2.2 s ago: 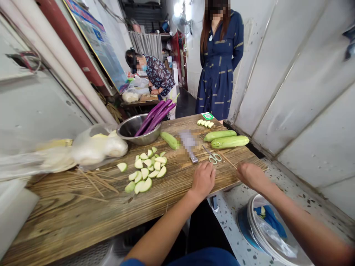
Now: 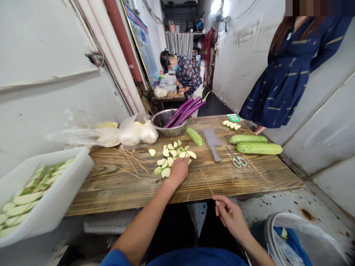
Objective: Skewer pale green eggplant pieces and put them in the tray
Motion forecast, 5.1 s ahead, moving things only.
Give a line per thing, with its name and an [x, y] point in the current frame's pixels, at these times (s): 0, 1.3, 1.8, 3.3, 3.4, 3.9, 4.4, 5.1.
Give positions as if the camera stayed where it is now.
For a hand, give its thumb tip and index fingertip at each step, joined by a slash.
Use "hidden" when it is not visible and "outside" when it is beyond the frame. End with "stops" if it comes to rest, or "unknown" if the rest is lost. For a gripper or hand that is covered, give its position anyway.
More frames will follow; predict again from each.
bamboo skewer: [214, 197] [203, 199] [204, 199] [203, 199] [203, 199] [203, 200] [202, 201] [205, 196]
pale green eggplant slice: [184, 157] [183, 162] [186, 163] [189, 166] [190, 167] [190, 169] [191, 172] [202, 184]
left hand: [190, 163]/[191, 159] [181, 161]/[182, 160] [184, 161]/[183, 159] [188, 164]/[187, 163] [189, 164]/[188, 164] [189, 167]/[189, 167] [192, 171]/[191, 171] [202, 180]/[202, 181]
right hand: [216, 201]/[211, 198] [202, 199]/[196, 193] [203, 200]/[197, 193] [203, 198]/[195, 193] [203, 199]/[195, 193] [202, 199]/[194, 193] [200, 196]/[193, 193] [201, 191]/[196, 195]

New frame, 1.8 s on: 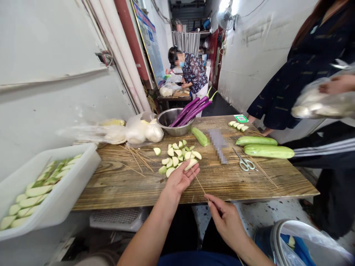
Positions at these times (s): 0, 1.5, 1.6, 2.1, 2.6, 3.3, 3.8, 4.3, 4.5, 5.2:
pale green eggplant slice: [191, 164] [194, 167] [195, 168] [196, 170] [196, 173] [208, 186] [210, 186] [209, 187] [210, 187] [208, 191]
pale green eggplant slice: hidden hidden hidden hidden hidden hidden hidden [182, 179] [185, 174] [192, 171]
left hand: [189, 162]/[189, 160] [193, 164]/[193, 164] [194, 165]/[193, 164] [195, 168]/[194, 168] [197, 172]/[197, 172] [208, 182]/[207, 183] [176, 177]/[182, 166] [180, 181]/[184, 177] [179, 179]/[188, 173] [190, 175]/[190, 172]
right hand: [209, 203]/[203, 196] [209, 201]/[201, 196] [209, 202]/[201, 196] [208, 202]/[199, 196] [206, 199]/[198, 195] [207, 194]/[201, 198] [211, 193]/[205, 196] [211, 195]/[207, 199] [210, 195]/[206, 199] [209, 197]/[206, 205]

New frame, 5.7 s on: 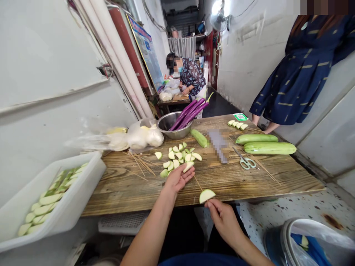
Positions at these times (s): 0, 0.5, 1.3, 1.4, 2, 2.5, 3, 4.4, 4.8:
pale green eggplant slice: [188, 166] [188, 168] [191, 169] [191, 170] [194, 172] [196, 173] [199, 176] [200, 181] [199, 185]
left hand: [187, 165]/[187, 164] [187, 165]/[187, 164] [190, 165]/[190, 165] [191, 166]/[191, 165] [194, 169]/[194, 168] [195, 170]/[196, 169] [197, 174]/[199, 173] [173, 176]/[170, 171] [177, 180]/[176, 175]
right hand: [209, 203]/[205, 209] [207, 202]/[203, 208] [209, 203]/[204, 209] [209, 203]/[205, 210] [209, 203]/[205, 209] [209, 201]/[205, 209] [208, 199]/[205, 207] [207, 197]/[203, 200] [205, 199]/[202, 204]

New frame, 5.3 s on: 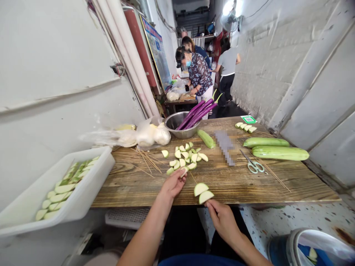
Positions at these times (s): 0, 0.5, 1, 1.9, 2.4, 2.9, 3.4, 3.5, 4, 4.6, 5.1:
bamboo skewer: [210, 205] [210, 207] [211, 207] [212, 208] [212, 209] [213, 208] [212, 208] [212, 208] [212, 205] [221, 200] [221, 199]
pale green eggplant slice: [206, 197] [206, 197] [207, 197] [208, 198] [209, 199] [209, 198] [209, 198] [209, 198] [209, 194] [219, 190] [218, 190]
pale green eggplant slice: [201, 189] [201, 189] [201, 189] [203, 190] [204, 191] [205, 190] [204, 189] [204, 189] [204, 186] [215, 182] [213, 181]
pale green eggplant slice: [184, 170] [187, 171] [189, 172] [192, 172] [194, 174] [197, 175] [198, 176] [198, 176] [201, 179] [210, 175] [209, 174]
left hand: [186, 170]/[185, 168] [187, 168]/[187, 168] [190, 169]/[189, 168] [192, 169]/[192, 167] [193, 171]/[194, 170] [196, 172]/[197, 172] [197, 174]/[198, 172] [196, 174]/[198, 172] [202, 175]/[202, 173] [196, 169]/[195, 165] [195, 169]/[196, 163]
right hand: [208, 204]/[205, 210] [209, 204]/[205, 211] [209, 205]/[205, 211] [211, 206]/[208, 214] [212, 207]/[209, 215] [212, 205]/[209, 214] [211, 206]/[209, 214] [211, 206]/[209, 214] [211, 203]/[208, 209] [221, 198]/[216, 199] [220, 198]/[215, 199]

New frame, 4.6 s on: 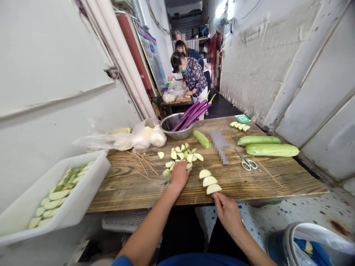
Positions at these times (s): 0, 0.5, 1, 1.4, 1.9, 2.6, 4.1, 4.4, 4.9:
bamboo skewer: [216, 198] [216, 197] [209, 200] stops
pale green eggplant slice: [214, 188] [213, 188] [205, 192] stops
pale green eggplant slice: [210, 181] [208, 180] [200, 184] stops
pale green eggplant slice: [205, 174] [204, 173] [194, 177] stops
right hand: [216, 196]/[211, 198] [214, 196]/[210, 198] [208, 199]/[204, 204] [208, 201]/[205, 205] stops

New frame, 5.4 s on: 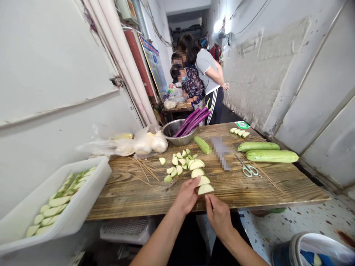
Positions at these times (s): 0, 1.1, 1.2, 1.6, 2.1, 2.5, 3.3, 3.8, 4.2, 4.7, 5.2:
bamboo skewer: [207, 198] [203, 191] [203, 191] [202, 193] [204, 195] [202, 196] [203, 197] [204, 196] stops
pale green eggplant slice: [206, 189] [202, 182] [201, 182] [200, 185] [202, 186] [199, 188] [200, 189] [202, 190] stops
pale green eggplant slice: [203, 181] [197, 173] [198, 174] [197, 176] [198, 178] [195, 180] [195, 182] [196, 183] stops
pale green eggplant slice: [197, 173] [193, 165] [191, 167] [189, 170] [192, 170] [191, 172] [190, 174] [190, 176] stops
pale green eggplant slice: [196, 165] [192, 159] [190, 160] [187, 163] [190, 163] [186, 165] [185, 168] [186, 168] stops
left hand: [200, 176]/[203, 177] [198, 175]/[200, 175] [196, 172]/[198, 173] [196, 171]/[197, 173] [190, 169]/[193, 170] [190, 168]/[191, 168] [191, 168]/[192, 170] [187, 166]/[189, 167] [186, 166]/[187, 166] [187, 167]/[189, 167] [181, 166]/[187, 162]
right hand: [208, 197]/[204, 199] [206, 198]/[200, 193] [206, 199]/[200, 194] [204, 200]/[199, 199] [206, 200]/[200, 200] [205, 203]/[199, 203] [205, 204]/[202, 210] [208, 204]/[203, 208] [208, 205]/[203, 210] [208, 205]/[203, 211] [209, 205]/[203, 198]

